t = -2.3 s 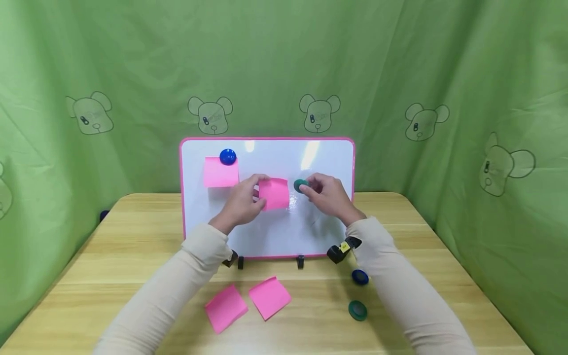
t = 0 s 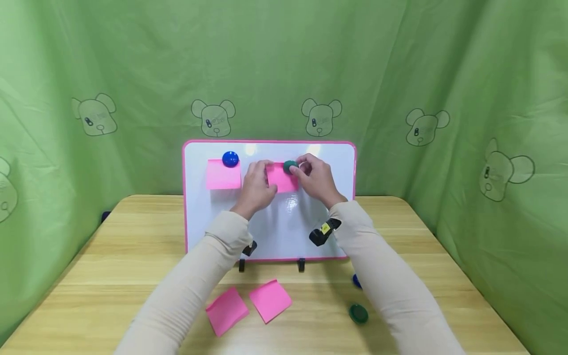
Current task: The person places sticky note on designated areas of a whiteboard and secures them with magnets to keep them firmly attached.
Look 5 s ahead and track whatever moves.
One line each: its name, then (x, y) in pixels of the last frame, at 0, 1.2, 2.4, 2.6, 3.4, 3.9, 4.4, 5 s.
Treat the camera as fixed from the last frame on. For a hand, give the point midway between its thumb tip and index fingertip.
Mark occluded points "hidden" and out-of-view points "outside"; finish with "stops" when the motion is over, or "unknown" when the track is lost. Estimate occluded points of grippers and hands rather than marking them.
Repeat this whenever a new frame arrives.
left hand: (288, 174) (284, 170) (285, 171) (285, 171) (285, 180) (283, 189) (277, 202) (268, 219)
right hand: (307, 166) (305, 158) (309, 159) (309, 159) (314, 175) (320, 187) (326, 201) (337, 218)

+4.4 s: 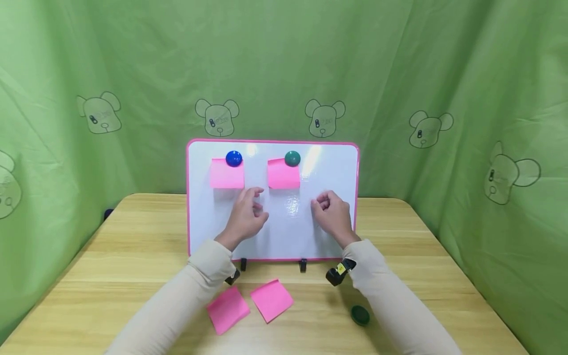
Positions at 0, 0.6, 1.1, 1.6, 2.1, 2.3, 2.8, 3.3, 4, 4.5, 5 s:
pink sticky note: (228, 311) (228, 311) (228, 311) (228, 311) (228, 311) (228, 311) (229, 310) (229, 311) (227, 302) (224, 283) (228, 270)
round blue magnet: hidden hidden (362, 283) (362, 283) (362, 283) (362, 283) (362, 283) (362, 284) (360, 280) (361, 271) (361, 264)
left hand: (280, 202) (270, 219) (264, 234) (257, 256) (248, 273) (245, 280) (242, 303) (240, 306) (234, 288) (235, 275) (239, 267)
right hand: (328, 202) (339, 219) (345, 233) (351, 252) (364, 261) (365, 263) (365, 272) (366, 272) (366, 271) (369, 263) (367, 266)

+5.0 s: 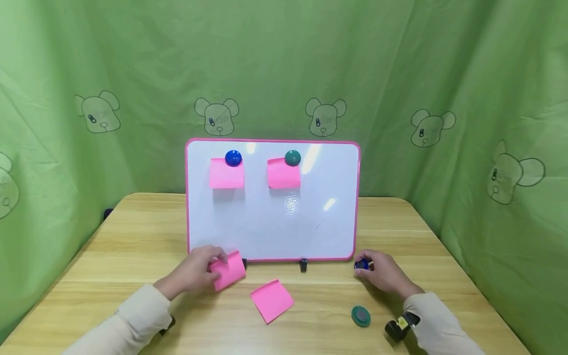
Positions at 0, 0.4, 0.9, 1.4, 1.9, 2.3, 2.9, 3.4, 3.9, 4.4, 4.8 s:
pink sticky note: (227, 270) (233, 264) (245, 254) (252, 243) (261, 234) (272, 228) (285, 224) (293, 220) (299, 213) (308, 208) (315, 203)
round blue magnet: (362, 264) (361, 260) (357, 253) (356, 245) (354, 234) (353, 228) (350, 219) (349, 215) (348, 209) (345, 202) (342, 197)
left hand: (238, 268) (245, 259) (254, 252) (259, 243) (270, 235) (279, 231) (295, 224) (302, 220) (308, 213) (316, 208) (322, 205)
right hand: (368, 266) (366, 262) (368, 252) (368, 241) (368, 231) (368, 225) (365, 215) (363, 212) (361, 207) (359, 201) (357, 196)

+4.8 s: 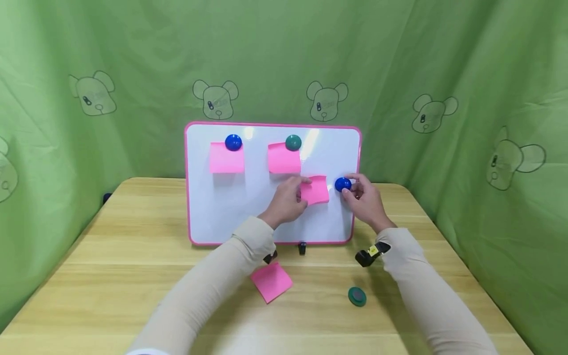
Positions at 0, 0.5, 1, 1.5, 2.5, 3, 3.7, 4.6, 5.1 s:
pink sticky note: (315, 190) (322, 184) (331, 177) (333, 167) (333, 162) stops
round blue magnet: (343, 184) (344, 176) (346, 169) (343, 160) (338, 148) stops
left hand: (322, 192) (328, 190) (337, 178) (338, 168) (339, 162) (340, 162) (340, 163) (332, 200) (308, 220)
right hand: (357, 183) (359, 176) (360, 168) (358, 160) (354, 149) (354, 146) (355, 147) (361, 179) (359, 209)

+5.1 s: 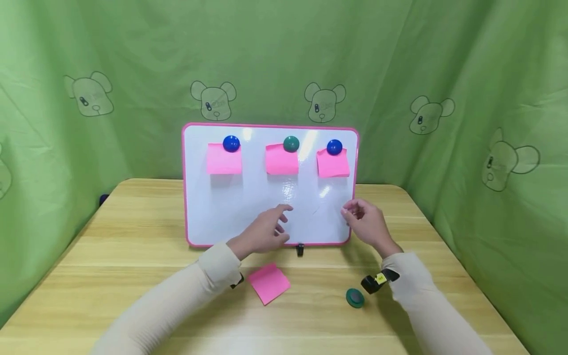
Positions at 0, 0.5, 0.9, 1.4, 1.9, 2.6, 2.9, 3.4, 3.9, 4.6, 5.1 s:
pink sticky note: (269, 284) (269, 284) (269, 284) (269, 284) (270, 283) (267, 274) (264, 268) (257, 250) (254, 241) (241, 229) (224, 219)
round green magnet: (355, 298) (355, 298) (355, 298) (355, 297) (353, 291) (352, 272) (354, 266) (352, 258) (348, 243) (337, 232) (331, 228)
left hand: (305, 221) (286, 245) (281, 256) (277, 260) (276, 263) (269, 263) (266, 258) (264, 247) (259, 241) (249, 228) (234, 216)
right hand: (356, 210) (353, 247) (355, 274) (360, 289) (359, 288) (357, 271) (357, 267) (358, 252) (358, 241) (348, 231) (341, 227)

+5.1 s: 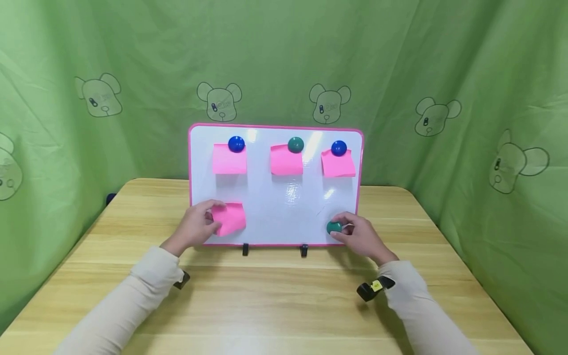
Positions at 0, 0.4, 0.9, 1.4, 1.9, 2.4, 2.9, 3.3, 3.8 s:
round green magnet: (335, 229) (327, 223) (306, 213) (285, 206) (259, 203) (244, 202) (234, 202) (232, 198) (233, 197)
right hand: (345, 228) (337, 223) (317, 213) (298, 203) (274, 203) (261, 202) (250, 202) stops

